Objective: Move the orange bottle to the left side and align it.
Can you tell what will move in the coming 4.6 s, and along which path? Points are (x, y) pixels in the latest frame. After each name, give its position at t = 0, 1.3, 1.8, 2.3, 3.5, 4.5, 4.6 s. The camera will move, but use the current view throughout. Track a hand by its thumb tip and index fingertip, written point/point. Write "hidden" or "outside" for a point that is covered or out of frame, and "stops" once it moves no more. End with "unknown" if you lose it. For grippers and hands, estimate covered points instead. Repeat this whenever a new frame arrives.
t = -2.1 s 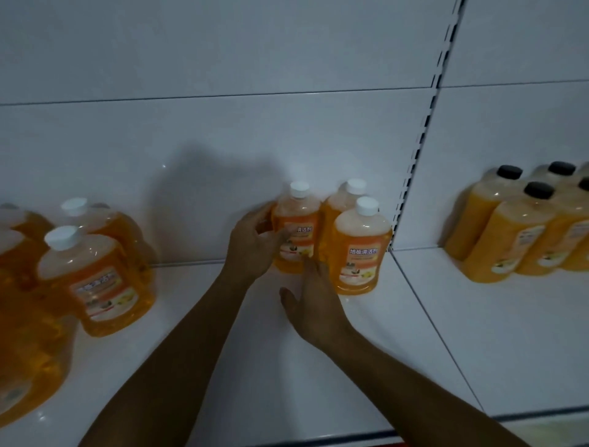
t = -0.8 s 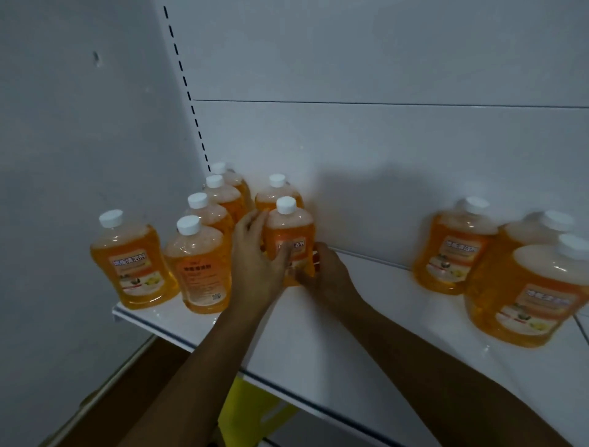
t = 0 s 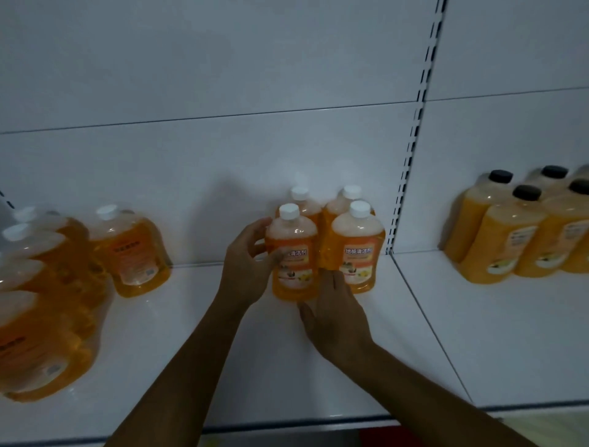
orange cleaner bottle with white cap: (293, 253) (306, 253) stops
orange cleaner bottle with white cap: (131, 252) (127, 244) (158, 249) (222, 244) (255, 233) (255, 219) (255, 219)
orange cleaner bottle with white cap: (32, 350) (32, 350) (32, 350) (32, 350) (32, 350) (49, 322) (52, 322)
left hand: (285, 246)/(272, 219) (139, 244)/(86, 234) (180, 232)/(134, 216) (208, 232)/(208, 210) (243, 230)/(229, 203) outside (2, 363)/outside
right hand: (298, 293)/(313, 264) (137, 267)/(149, 250) (159, 282)/(176, 257) (211, 286)/(236, 252) (223, 281)/(253, 244) (13, 390)/(35, 343) (5, 391)/(24, 344)

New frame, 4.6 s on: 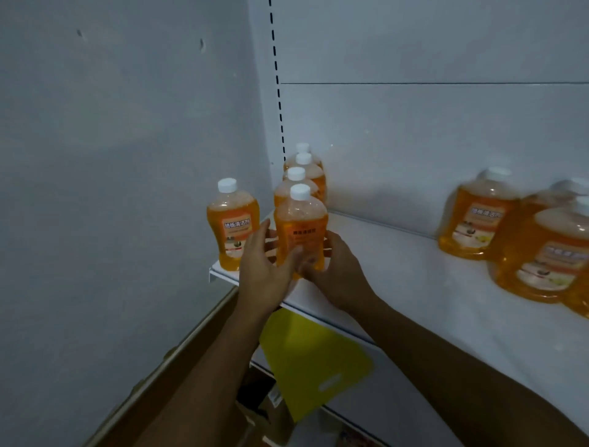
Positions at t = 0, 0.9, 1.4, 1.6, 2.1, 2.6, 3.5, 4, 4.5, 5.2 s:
orange cleaner bottle with white cap: (301, 230) (439, 268) (471, 237) (478, 234) (484, 235) stops
orange cleaner bottle with white cap: (296, 187) (296, 187) (296, 187) (296, 187) (296, 187) (300, 208) (412, 204) (425, 205) (430, 191) (430, 191)
orange cleaner bottle with white cap: (234, 225) (234, 225) (234, 225) (234, 225) (234, 225) (234, 225) (234, 225) (234, 225) (234, 225) (262, 229)
left hand: (304, 242)/(276, 215) (446, 237)/(456, 230) (477, 227)/(465, 201) (485, 224)/(471, 197) (426, 233)/(416, 209) (296, 233)/(293, 228) (417, 203)/(407, 178) (424, 205)/(408, 180) (285, 225)/(287, 226) (259, 224)/(241, 198)
right hand: (293, 261)/(308, 236) (437, 277)/(426, 256) (468, 273)/(481, 251) (460, 279)/(484, 254) (402, 265)/(412, 245) (286, 228)/(299, 204) (383, 246)/(403, 218) (387, 248)/(410, 220) (284, 258)/(299, 226) (251, 253)/(271, 233)

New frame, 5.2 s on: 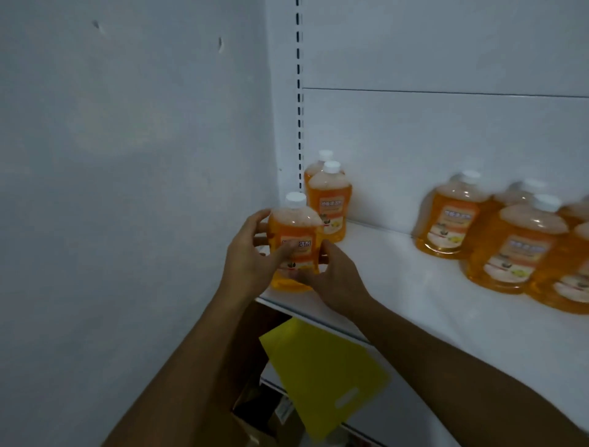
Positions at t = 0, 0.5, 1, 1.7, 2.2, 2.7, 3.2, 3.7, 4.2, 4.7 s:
orange cleaner bottle with white cap: (295, 243) (435, 239) (453, 233) (459, 235) stops
orange cleaner bottle with white cap: (329, 202) (329, 202) (329, 202) (340, 201) (378, 185) (409, 176) (400, 167) stops
orange cleaner bottle with white cap: (322, 170) (322, 170) (322, 170) (322, 170) (322, 170) (322, 170) (322, 170) (328, 185) (368, 196) (397, 209)
left hand: (299, 240)/(273, 210) (443, 234)/(424, 207) (460, 229)/(445, 201) (337, 211)/(310, 186) (381, 206)/(376, 184) (409, 204)/(401, 191) (350, 199)/(347, 195) (331, 199)/(322, 182) (369, 209)/(367, 194) (395, 223)/(393, 208)
right hand: (285, 270)/(303, 247) (428, 263)/(444, 243) (449, 278)/(471, 253) (338, 231)/(356, 210) (368, 223)/(387, 210) (377, 221)/(400, 213) (345, 225)/(363, 205) (332, 214)/(329, 197) (370, 226)/(372, 209) (388, 227)/(393, 218)

